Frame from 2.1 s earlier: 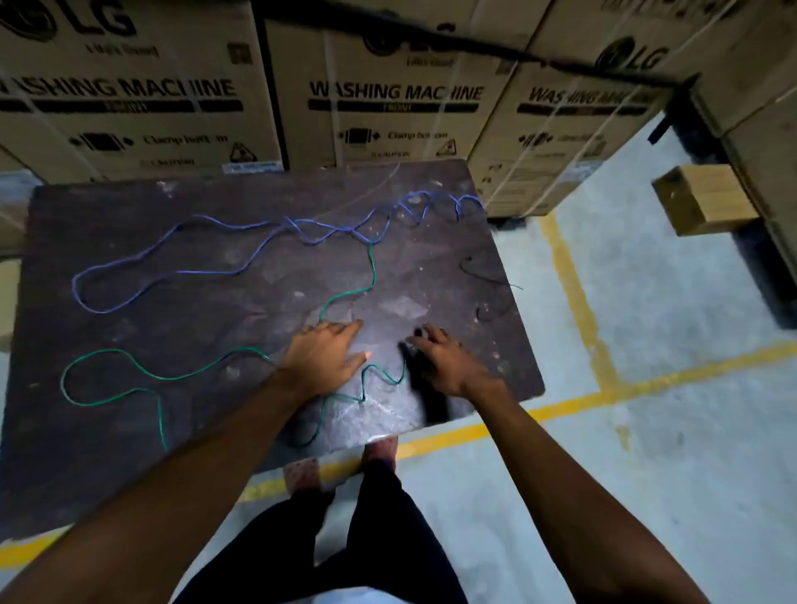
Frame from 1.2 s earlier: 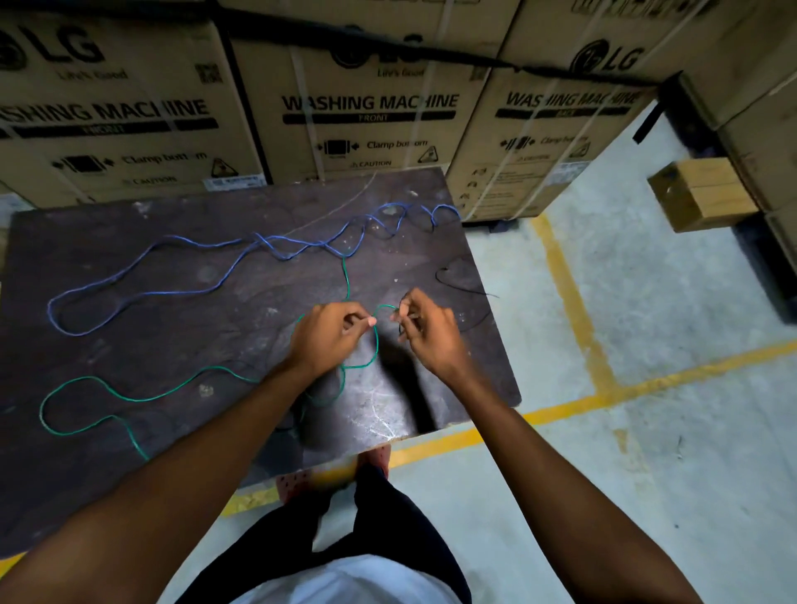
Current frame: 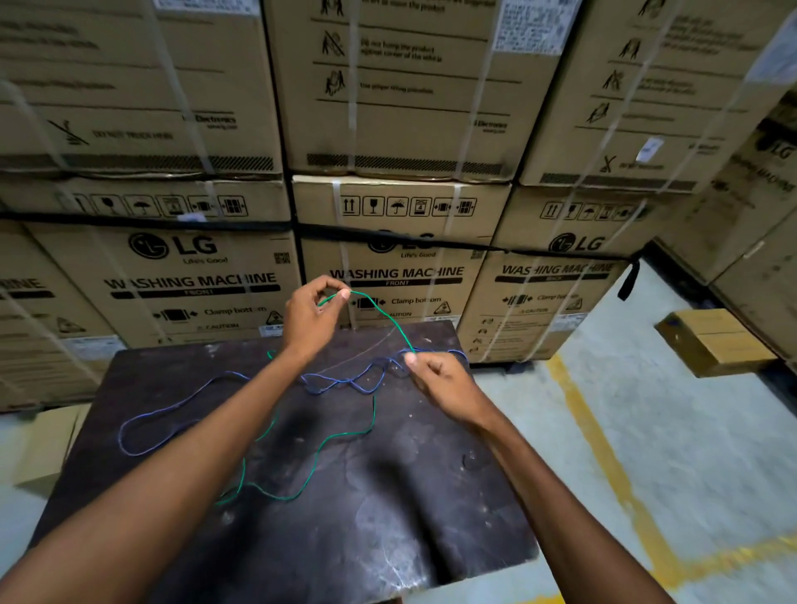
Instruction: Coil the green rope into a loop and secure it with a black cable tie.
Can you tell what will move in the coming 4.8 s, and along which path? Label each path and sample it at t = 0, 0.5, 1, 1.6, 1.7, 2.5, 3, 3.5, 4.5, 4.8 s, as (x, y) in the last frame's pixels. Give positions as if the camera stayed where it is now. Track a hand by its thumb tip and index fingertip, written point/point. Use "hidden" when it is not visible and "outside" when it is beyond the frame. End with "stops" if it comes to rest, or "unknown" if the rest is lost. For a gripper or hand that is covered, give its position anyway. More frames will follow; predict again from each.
green rope: (276, 411) (304, 428) (283, 427) (327, 397) (314, 391) (279, 381) (271, 360) (304, 300) (286, 233) (331, 209)
left hand: (346, 294)/(348, 296) (380, 335)/(381, 343) (372, 264)/(373, 272) (373, 301)/(382, 319) (367, 302)/(368, 324) (359, 275)/(369, 291) (331, 232)/(330, 250) (325, 203)/(332, 218) (302, 165)/(301, 173) (305, 207)/(315, 211)
right hand: (406, 351)/(422, 379) (439, 235)/(406, 228) (374, 303)/(353, 331) (388, 221)/(353, 233) (382, 231)/(355, 240) (380, 178)/(337, 183) (343, 247)/(324, 274) (347, 174)/(310, 194) (318, 204)/(302, 249) (323, 160)/(284, 185)

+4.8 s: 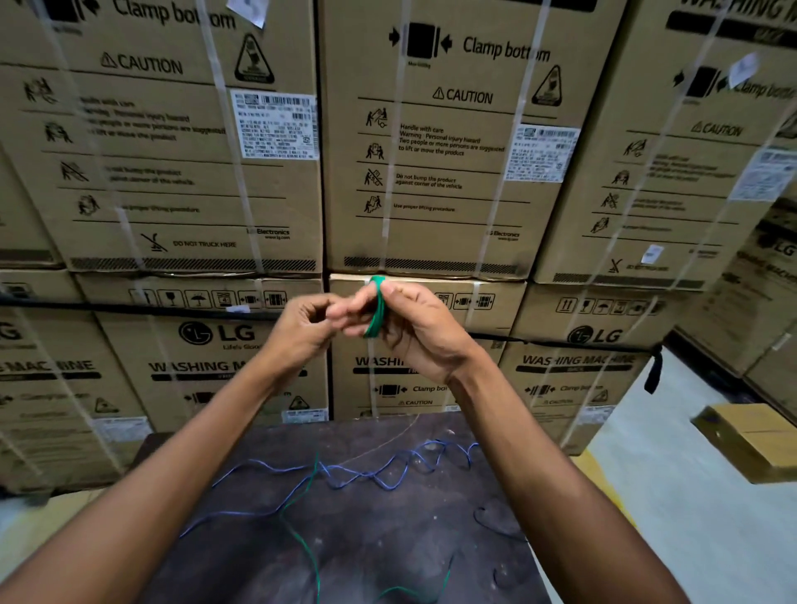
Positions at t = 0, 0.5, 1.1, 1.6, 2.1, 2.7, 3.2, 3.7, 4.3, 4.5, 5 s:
green rope: (374, 314) (368, 313) (362, 319) (374, 280) (357, 310) (362, 265) (354, 283) (348, 308) (361, 257) (347, 280) (341, 312)
left hand: (356, 315)/(364, 318) (346, 336)/(345, 360) (339, 275)/(338, 282) (359, 341)/(369, 353) (314, 268)/(316, 286) (348, 316)/(357, 325) (324, 314)/(325, 327) (329, 266)/(326, 275) (342, 359)/(347, 367) (321, 334)/(324, 342) (311, 273)/(304, 270)
right hand: (377, 283)/(348, 305) (372, 278)/(355, 297) (360, 299)/(344, 329) (380, 253)/(349, 263) (356, 301)/(341, 329) (366, 244)/(330, 258) (351, 275)/(332, 294) (347, 286)/(326, 319) (370, 236)/(335, 239) (347, 269)/(324, 276) (335, 292)/(315, 328)

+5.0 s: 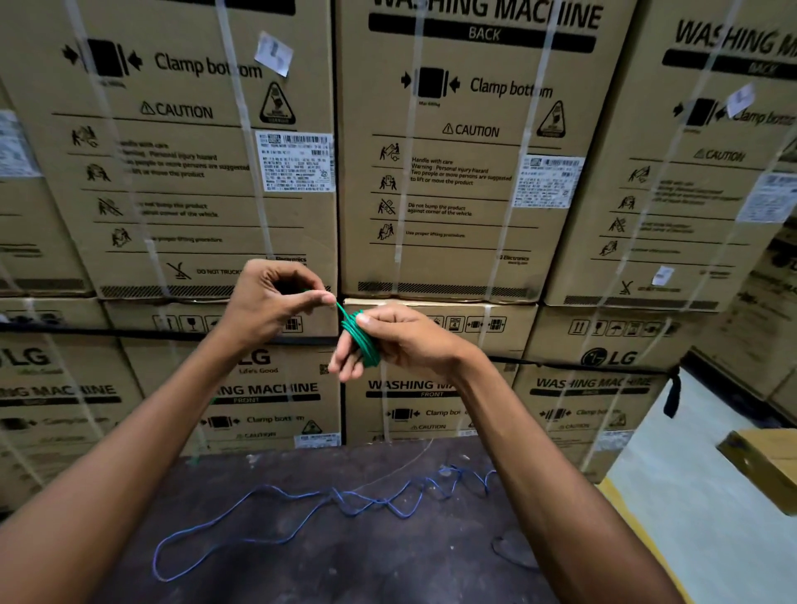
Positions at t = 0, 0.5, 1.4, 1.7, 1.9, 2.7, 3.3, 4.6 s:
green rope: (361, 338) (376, 265) (357, 327) (365, 293) (373, 280) (358, 317) (374, 279) (370, 308)
left hand: (333, 300)/(326, 297) (361, 358)/(372, 364) (331, 274)/(335, 277) (353, 328)/(365, 337) (363, 357)/(373, 370) (342, 264)/(338, 272) (367, 347)/(375, 364) (351, 293)/(354, 299)
right hand: (357, 318)/(337, 353) (384, 248)/(349, 242) (357, 308)/(330, 332) (368, 273)/(330, 280) (379, 260)/(346, 263) (358, 296)/(330, 320) (381, 259)/(352, 261) (378, 282)/(376, 311)

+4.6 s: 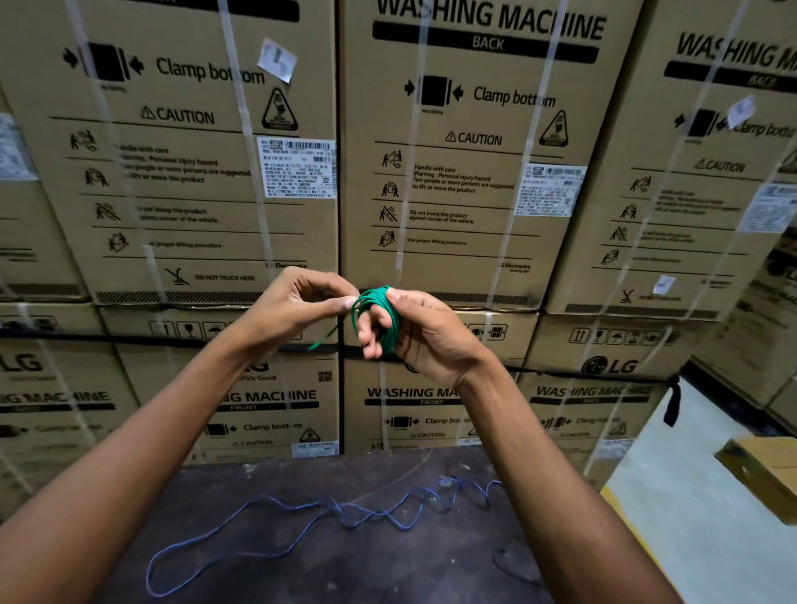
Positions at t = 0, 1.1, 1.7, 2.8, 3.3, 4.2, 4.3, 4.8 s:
green rope: (376, 320) (375, 322) (362, 334) (353, 328) (351, 337) (347, 343) (351, 333) (350, 313)
left hand: (356, 304)/(359, 310) (345, 315)/(359, 308) (347, 339)/(347, 322) (339, 334)/(343, 330) (340, 345)/(342, 341) (345, 337)/(347, 351) (342, 331)/(346, 348) (342, 316)/(351, 326)
right hand: (384, 294)/(383, 324) (389, 289)/(392, 321) (371, 301)/(375, 334) (376, 304)/(359, 305) (364, 324)/(356, 312) (377, 320)/(359, 313) (384, 319)/(360, 320) (345, 351)/(356, 342)

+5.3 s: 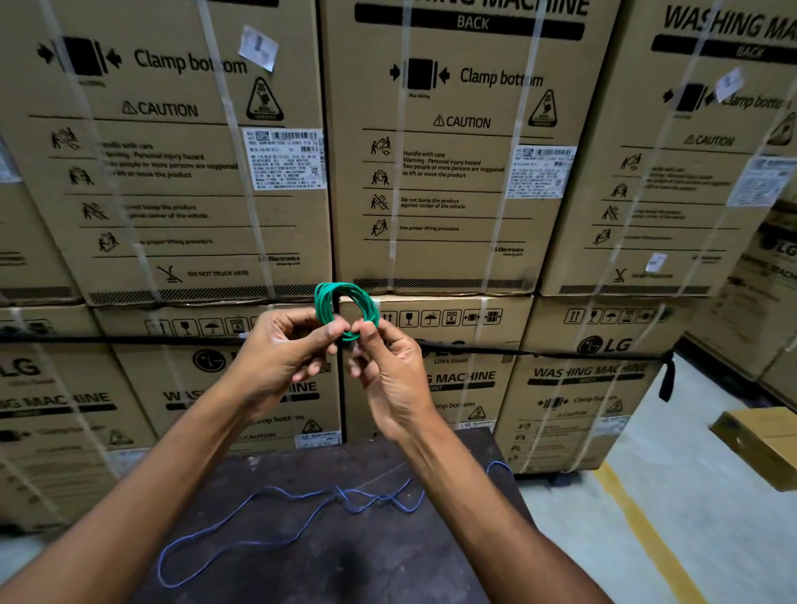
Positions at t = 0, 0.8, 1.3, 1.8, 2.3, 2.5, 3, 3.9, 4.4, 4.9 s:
green rope: (346, 310) (342, 330) (329, 364) (328, 367) (330, 369) (329, 374) (379, 382) (486, 515) (494, 585) (485, 600)
left hand: (343, 324)/(349, 327) (330, 317)/(347, 309) (347, 339)/(346, 342) (334, 341)/(331, 347) (332, 345)/(330, 355) (332, 353)/(337, 365) (374, 367)/(380, 371) (480, 505)/(484, 511) (488, 572)/(492, 582) (479, 585)/(482, 591)
right hand: (358, 327)/(351, 328) (358, 330)/(354, 337) (347, 351)/(346, 361) (340, 355)/(345, 369) (344, 362)/(338, 365) (346, 365)/(338, 366) (407, 369)/(399, 364) (526, 511)/(525, 506) (517, 598)/(523, 594) outside

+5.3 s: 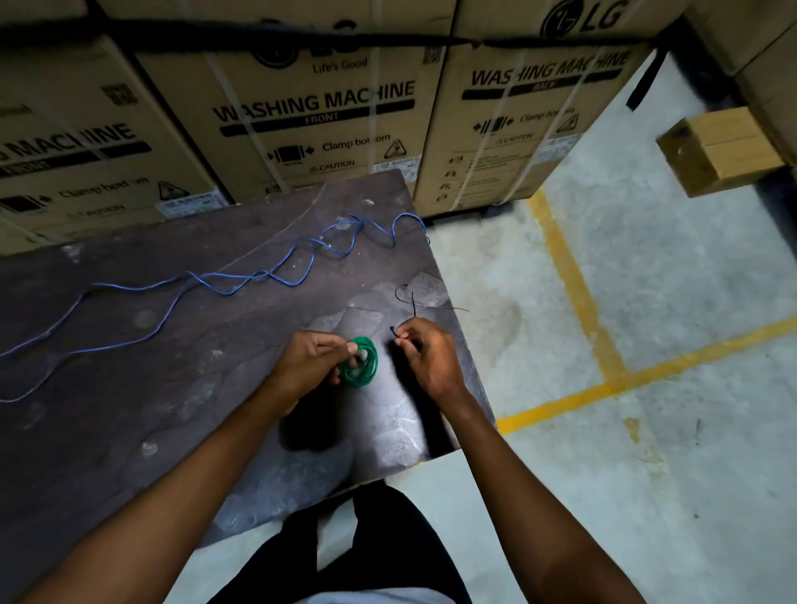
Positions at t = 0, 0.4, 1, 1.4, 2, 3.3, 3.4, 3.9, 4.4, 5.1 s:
green rope: (359, 361) (328, 361) (279, 384) (279, 368) (274, 336) (260, 328) (260, 328) (257, 334) (266, 336) (263, 340)
black cable tie: (412, 316) (362, 306) (334, 293) (314, 300) (250, 351) (180, 391) (181, 391) (207, 362) (227, 336) (223, 352)
left hand: (351, 346)/(356, 353) (324, 343)/(325, 353) (270, 364)/(280, 366) (266, 353)/(279, 352) (269, 314)/(276, 322) (260, 299)/(273, 300) (259, 301)/(273, 299) (256, 301)/(270, 295) (263, 305)/(274, 301) (264, 307)/(273, 302)
right hand: (402, 335)/(399, 332) (391, 266)/(387, 262) (348, 236)/(346, 231) (335, 235)/(332, 232) (281, 263)/(286, 257) (262, 354)/(254, 346) (267, 348)/(258, 342) (271, 327)/(263, 321) (301, 302)/(289, 293) (299, 312)/(291, 308)

